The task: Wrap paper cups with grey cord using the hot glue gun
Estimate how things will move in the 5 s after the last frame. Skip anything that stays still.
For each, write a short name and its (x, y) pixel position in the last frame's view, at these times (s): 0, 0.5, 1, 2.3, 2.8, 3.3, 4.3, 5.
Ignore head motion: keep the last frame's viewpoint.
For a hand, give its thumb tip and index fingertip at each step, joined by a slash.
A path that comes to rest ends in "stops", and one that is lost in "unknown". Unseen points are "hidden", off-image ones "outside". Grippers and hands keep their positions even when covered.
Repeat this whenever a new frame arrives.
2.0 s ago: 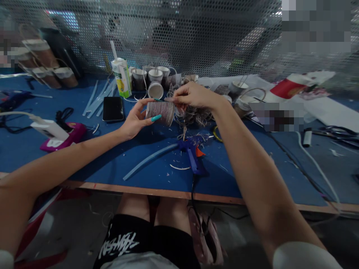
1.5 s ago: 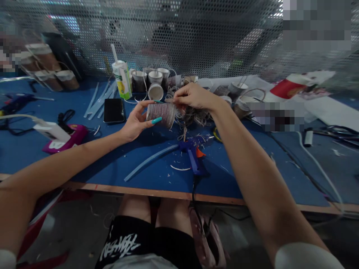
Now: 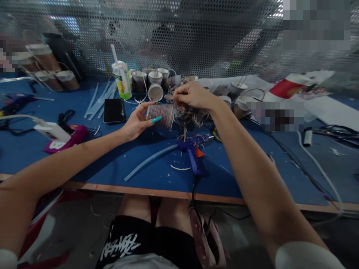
cord-wrapped paper cup: (160, 115) (161, 115) (160, 115) (154, 117) (155, 116) (156, 117) (157, 118) (155, 120)
yellow and red handled scissors: (217, 134) (217, 134) (217, 134) (223, 130) (262, 127) (274, 113) (183, 123) (185, 120)
left hand: (163, 126)/(160, 107) (162, 126)/(160, 108) (159, 121)/(159, 107) (161, 130)/(150, 103) (160, 127)/(154, 103) (160, 128)/(158, 106) (162, 127)/(160, 108) (182, 111)/(174, 118)
right hand: (170, 100)/(185, 107) (171, 104)/(184, 110) (169, 103)/(183, 109) (229, 139)/(239, 136) (266, 135)/(261, 138) (294, 82)/(267, 130) (182, 102)/(190, 128) (178, 109)/(196, 130)

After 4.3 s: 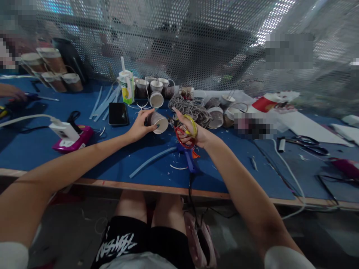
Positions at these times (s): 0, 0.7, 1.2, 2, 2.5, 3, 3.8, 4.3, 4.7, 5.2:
cord-wrapped paper cup: (158, 123) (156, 124) (157, 126) (153, 128) (154, 130) stops
left hand: (162, 131)/(161, 113) (181, 118)/(174, 123) (180, 126)/(175, 128) (177, 126)/(176, 130) (177, 125)/(177, 127) (179, 124)/(177, 127) (179, 121)/(178, 124) unknown
right hand: (182, 110)/(188, 134) (179, 116)/(194, 135) (178, 124)/(195, 138) (176, 128)/(194, 141) (178, 129)/(194, 140) (173, 138)/(192, 140) (175, 136)/(190, 139) (177, 135)/(189, 139) (179, 135)/(195, 140) (177, 125)/(192, 138)

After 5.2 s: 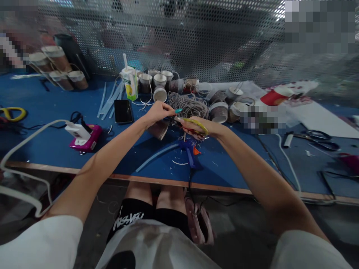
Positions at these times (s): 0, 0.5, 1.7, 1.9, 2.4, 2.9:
left hand: (183, 116)/(182, 119) (183, 116)/(183, 118) (183, 114)/(182, 118) (183, 114)/(182, 117) (184, 114)/(182, 117) (180, 109)/(180, 113)
right hand: (180, 124)/(195, 136) (179, 127)/(192, 137) (177, 127)/(191, 136) (177, 127)/(192, 135) (175, 128)/(191, 134) (187, 132)/(203, 135)

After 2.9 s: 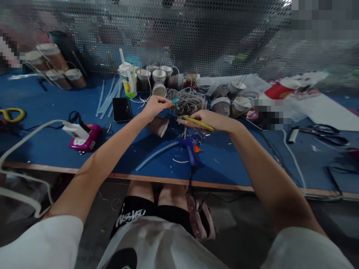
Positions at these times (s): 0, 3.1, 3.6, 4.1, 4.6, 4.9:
cord-wrapped paper cup: (158, 126) (156, 117) (154, 113) (160, 118) stops
yellow and red handled scissors: (191, 122) (231, 150) stops
left hand: (180, 105)/(180, 110) (165, 126)/(158, 104) (165, 124)/(155, 101) (170, 134)/(163, 109) stops

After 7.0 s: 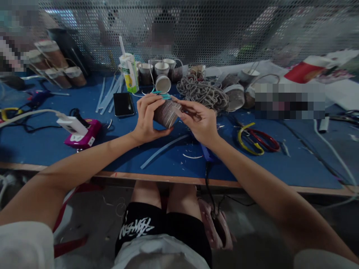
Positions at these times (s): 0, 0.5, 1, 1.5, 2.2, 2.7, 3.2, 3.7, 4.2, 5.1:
cord-wrapped paper cup: (167, 113) (167, 113) (168, 114) (165, 106) (162, 108) (163, 109) (161, 105) (156, 106) stops
left hand: (180, 132)/(170, 104) (181, 132)/(172, 104) (182, 134)/(172, 107) (163, 114)/(167, 97) (147, 96)/(177, 107) (156, 96)/(179, 117) (169, 112)/(160, 95) (175, 128)/(167, 117) (166, 115)/(163, 122) (177, 127)/(171, 133)
right hand: (183, 119)/(178, 104) (186, 115)/(179, 105) (189, 111)/(181, 108) (222, 98)/(196, 92) (228, 87)/(190, 92) (181, 123)/(189, 104) (222, 84)/(205, 99) (203, 98)/(193, 114) (202, 103)/(188, 118) (209, 92)/(193, 120)

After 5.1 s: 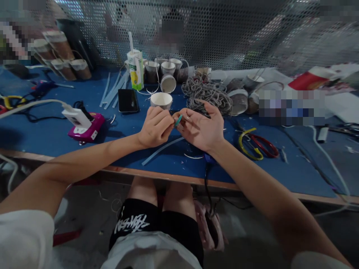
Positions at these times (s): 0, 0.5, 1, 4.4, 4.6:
tangled bundle of grey cord: (207, 95) (207, 95) (207, 95) (196, 82) (197, 84)
left hand: (182, 126)/(174, 132) (166, 112)/(163, 119) (178, 120)/(174, 125) (172, 119)/(173, 115) (171, 120)/(173, 114)
right hand: (216, 94)/(197, 120) (229, 87)/(212, 115) (199, 103)/(194, 121) (212, 97)/(213, 94) (209, 96)/(215, 101)

